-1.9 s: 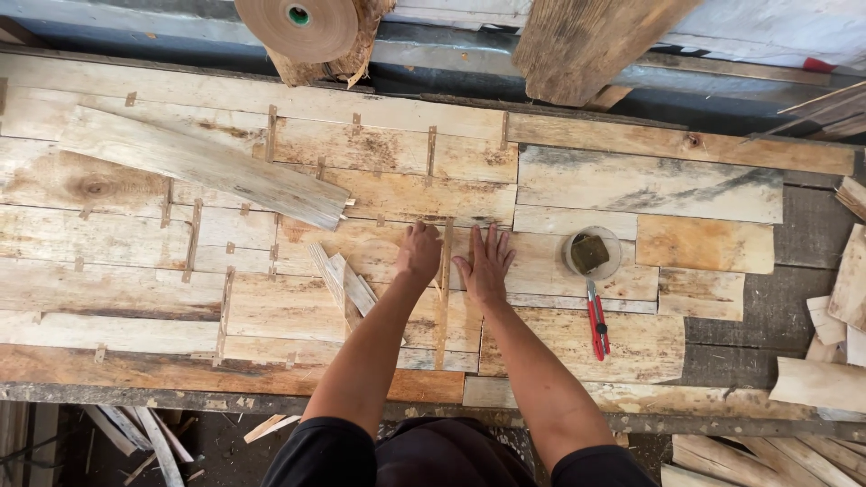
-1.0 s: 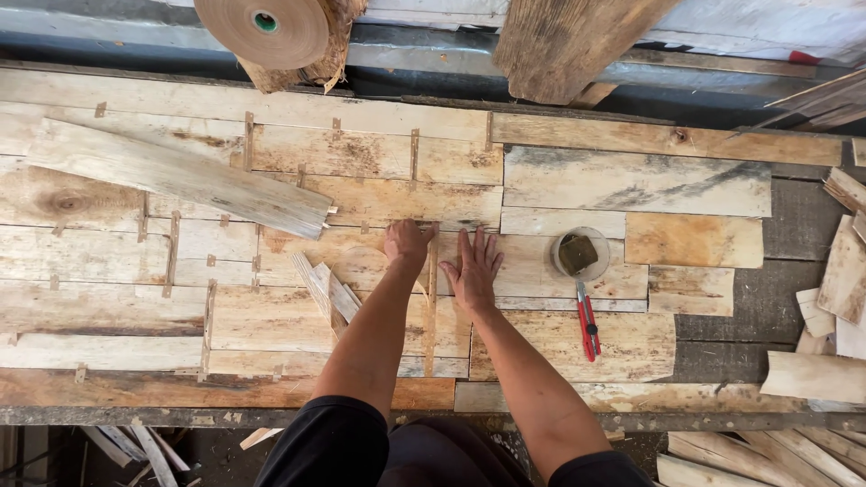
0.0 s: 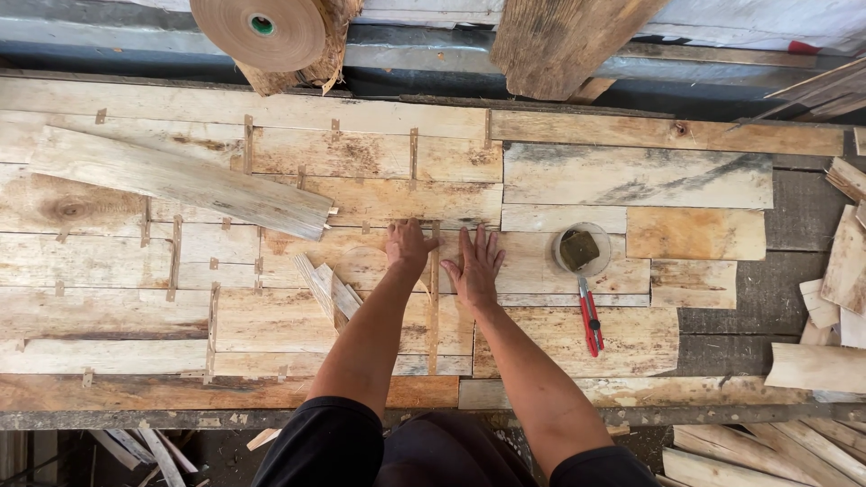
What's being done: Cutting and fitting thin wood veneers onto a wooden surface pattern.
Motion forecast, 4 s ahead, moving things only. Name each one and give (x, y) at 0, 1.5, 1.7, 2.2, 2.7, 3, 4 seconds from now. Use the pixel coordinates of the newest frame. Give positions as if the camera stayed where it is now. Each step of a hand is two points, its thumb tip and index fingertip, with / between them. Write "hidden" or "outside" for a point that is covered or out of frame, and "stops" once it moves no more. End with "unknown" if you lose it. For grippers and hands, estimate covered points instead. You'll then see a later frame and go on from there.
left hand: (443, 243)/(414, 228) (416, 316)/(414, 309) (421, 327)/(420, 301) stops

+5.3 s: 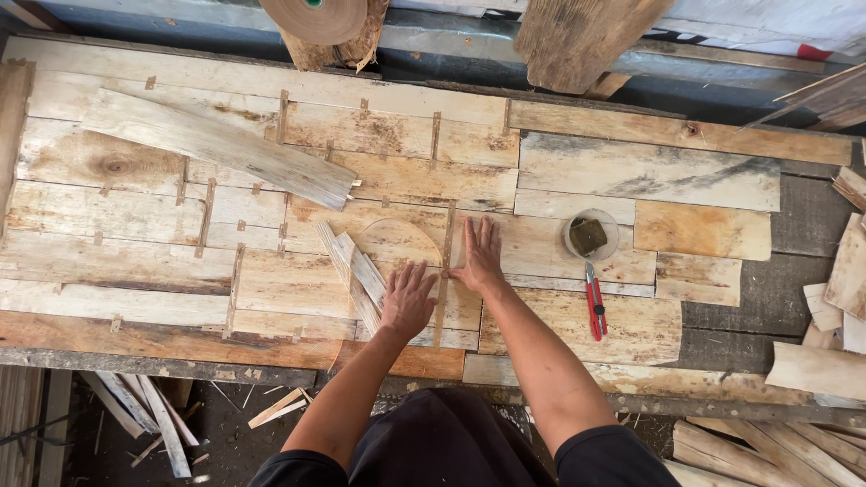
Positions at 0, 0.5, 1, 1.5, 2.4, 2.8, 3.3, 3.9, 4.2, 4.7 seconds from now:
left hand: (433, 301)/(434, 274) (431, 277)/(429, 265) (444, 288)/(429, 265) (445, 290)/(444, 250) (445, 293)/(442, 256) (445, 294)/(443, 256) (445, 292)/(432, 256) (437, 284)/(431, 273) (426, 280)/(426, 275) (428, 296)/(426, 295)
right hand: (443, 277)/(472, 216) (442, 277)/(472, 215) (446, 267)/(472, 215) (446, 272)/(471, 217) (447, 229)/(485, 221) (447, 217)/(483, 224) (446, 236)/(483, 215) (453, 260)/(466, 232) (441, 297)/(455, 305) (435, 312)/(449, 309)

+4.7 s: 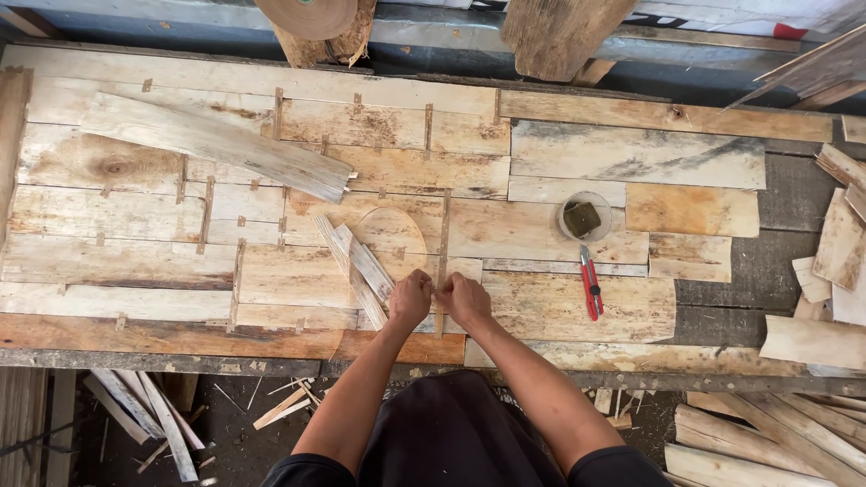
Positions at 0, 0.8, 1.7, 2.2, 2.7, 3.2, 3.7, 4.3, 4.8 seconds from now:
short strip of brown paper tape: (440, 294) (442, 285) (440, 293) (441, 281) (442, 282) (436, 277) (467, 283) stops
left hand: (428, 282)/(426, 282) (441, 279)/(439, 294) (443, 282)/(438, 293) (452, 288)/(448, 288) (462, 299)/(459, 301) (442, 286)/(436, 290) (467, 294)/(460, 276) (467, 295)/(462, 292) (466, 295)/(461, 293)
right hand: (435, 296)/(449, 293) (442, 290)/(446, 291) (437, 266)/(454, 266) (438, 266)/(453, 265) (438, 265)/(455, 263) (478, 248)/(475, 248) (496, 299)/(501, 286) (489, 297)/(490, 265) (488, 298)/(491, 264)

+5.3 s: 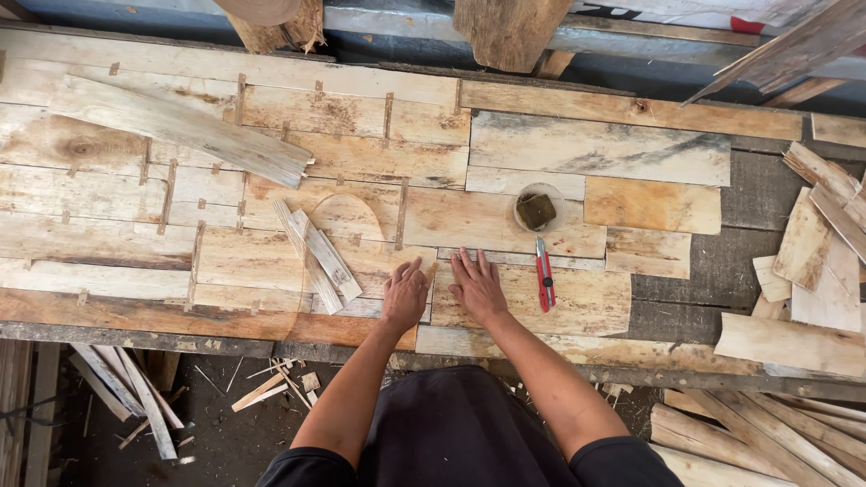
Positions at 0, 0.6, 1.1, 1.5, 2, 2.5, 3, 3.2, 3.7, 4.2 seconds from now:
short strip of brown paper tape: (430, 276) (431, 275) (430, 267) (442, 258) (467, 263) (484, 260) (534, 235) (544, 226) (564, 202) (554, 220)
left hand: (427, 285)/(422, 283) (427, 284)/(423, 283) (429, 277)/(422, 263) (442, 266)/(437, 269) (459, 267)/(460, 272) (468, 272)/(468, 275) (505, 256)/(500, 256) (512, 248)/(509, 248) (531, 220)/(525, 220) (523, 226)/(524, 213)
right hand: (449, 287)/(454, 256) (449, 286)/(454, 255) (450, 288)/(451, 258) (457, 279)/(457, 266) (463, 275)/(460, 273) (486, 258)/(493, 258) (529, 240)/(536, 236) (542, 226)/(547, 225) (560, 203)/(566, 203) (536, 220)/(542, 223)

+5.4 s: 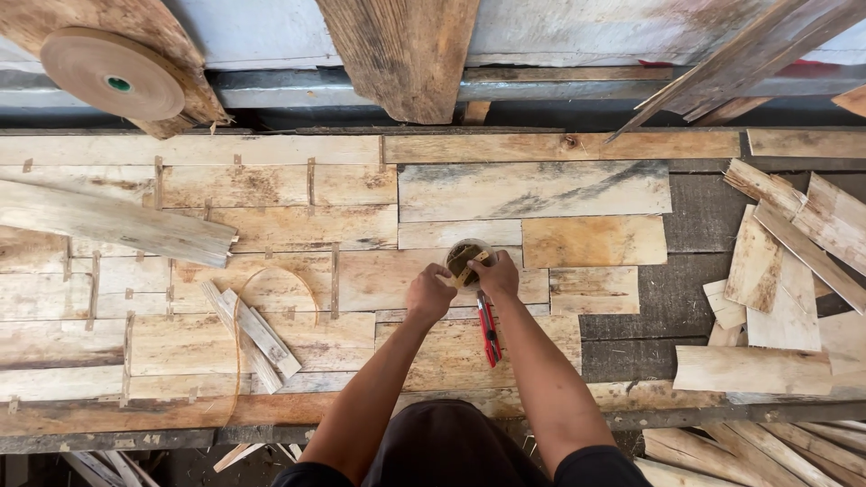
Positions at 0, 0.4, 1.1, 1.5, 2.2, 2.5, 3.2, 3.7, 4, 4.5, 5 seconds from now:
short strip of brown paper tape: (468, 271) (457, 288) (454, 287) (453, 287) (459, 287) (460, 285) (455, 283) (446, 269) (427, 248) stops
left hand: (451, 291)/(446, 278) (440, 314)/(434, 299) (430, 320)/(426, 309) (431, 320)/(427, 309) (430, 312)/(426, 305) (431, 312)/(427, 306) (432, 313)/(428, 306) (429, 303)/(421, 302) (402, 252)/(396, 236) (399, 223)/(396, 197) (397, 223)/(396, 194)
right hand: (468, 262)/(488, 262) (471, 260)/(489, 257) (490, 254)/(498, 247) (474, 260)/(479, 261) (489, 249)/(492, 252) (498, 258)/(501, 263) (477, 258)/(480, 264) (465, 236)/(468, 238) (439, 221)/(444, 218) (423, 214)/(426, 212) (420, 214)/(423, 213)

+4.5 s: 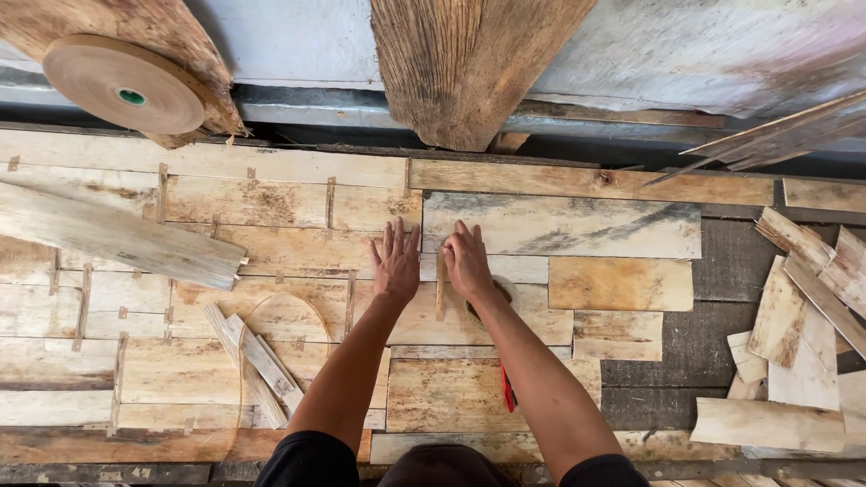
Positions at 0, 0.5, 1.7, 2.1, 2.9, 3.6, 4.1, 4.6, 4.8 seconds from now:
short strip of brown paper tape: (440, 284) (440, 283) (439, 284) (440, 278) (439, 261) (427, 226) stops
right hand: (444, 248)/(448, 246) (440, 245)/(443, 244) (436, 248)/(441, 247) (440, 242)/(444, 242) (443, 230)/(446, 228) (431, 188)/(433, 191) stops

